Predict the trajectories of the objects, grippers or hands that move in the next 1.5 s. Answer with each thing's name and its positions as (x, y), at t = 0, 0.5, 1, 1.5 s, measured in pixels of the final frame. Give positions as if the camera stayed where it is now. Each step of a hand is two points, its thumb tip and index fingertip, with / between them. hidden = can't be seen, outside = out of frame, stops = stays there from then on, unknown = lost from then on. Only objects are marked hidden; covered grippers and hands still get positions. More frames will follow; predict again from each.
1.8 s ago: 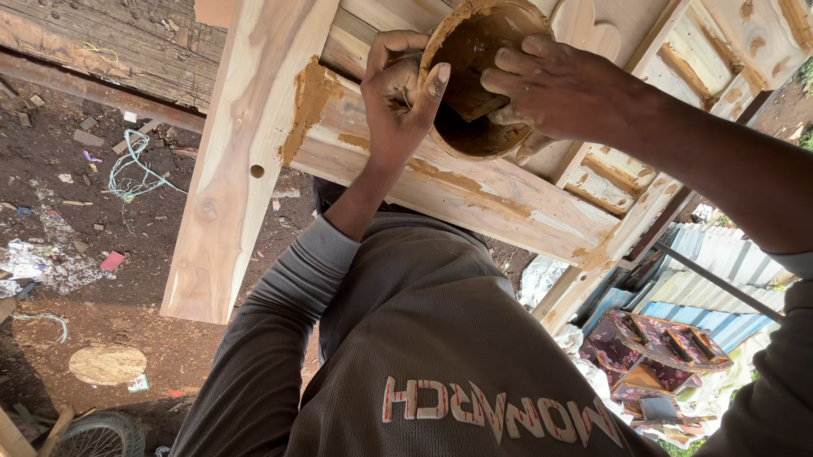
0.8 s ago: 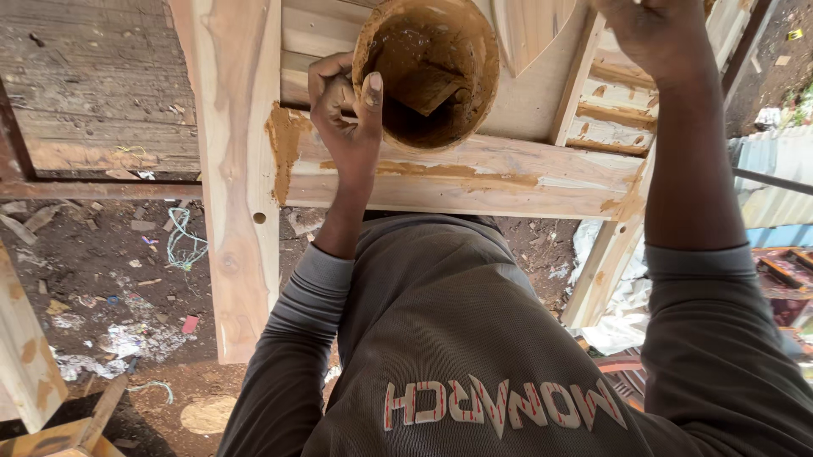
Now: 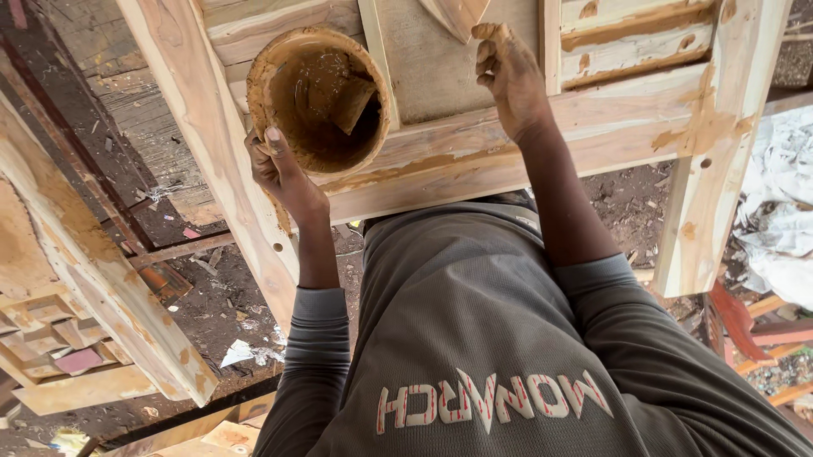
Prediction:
right hand: (500, 35)/(484, 42) (424, 21)/(414, 23) (417, 35)/(408, 43) (432, 31)/(420, 39)

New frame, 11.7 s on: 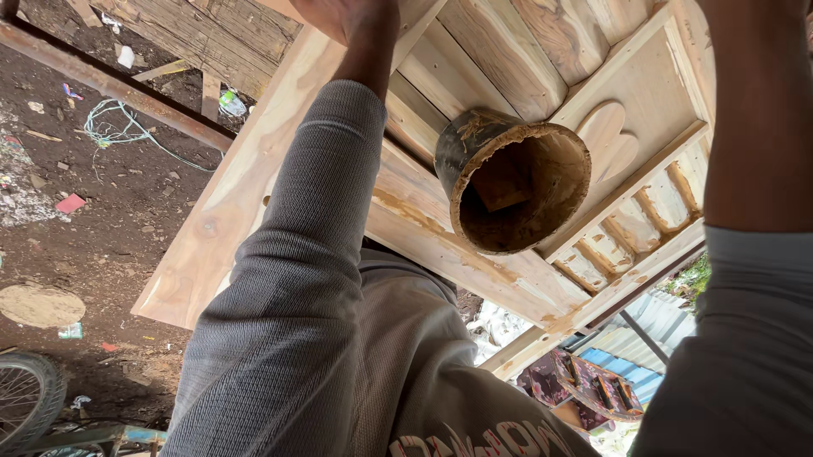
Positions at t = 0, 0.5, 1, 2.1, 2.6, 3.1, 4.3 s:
round tub of brown wood filler: (514, 182) (514, 182) (514, 182) (514, 182) (488, 212) (464, 241) (493, 305)

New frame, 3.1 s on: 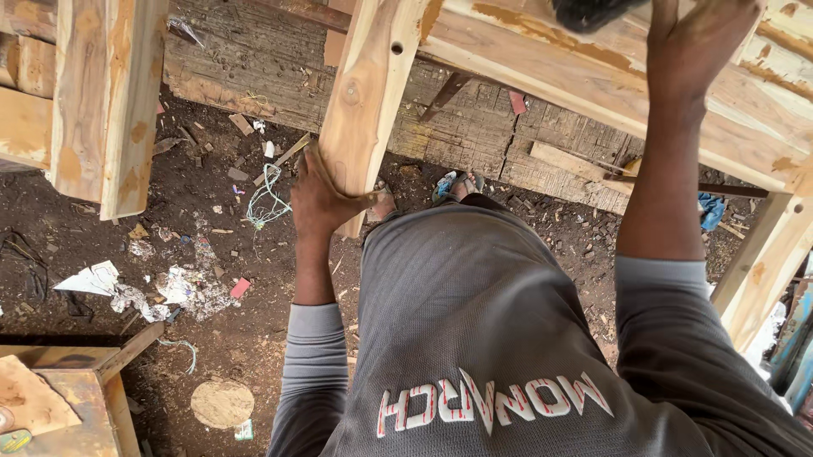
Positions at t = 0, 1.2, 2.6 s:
round tub of brown wood filler: (597, 11) (672, 20) outside
left hand: (376, 202)/(306, 138) (407, 225)/(333, 168) (399, 225)/(338, 168)
right hand: outside (634, 99)/(660, 22) outside

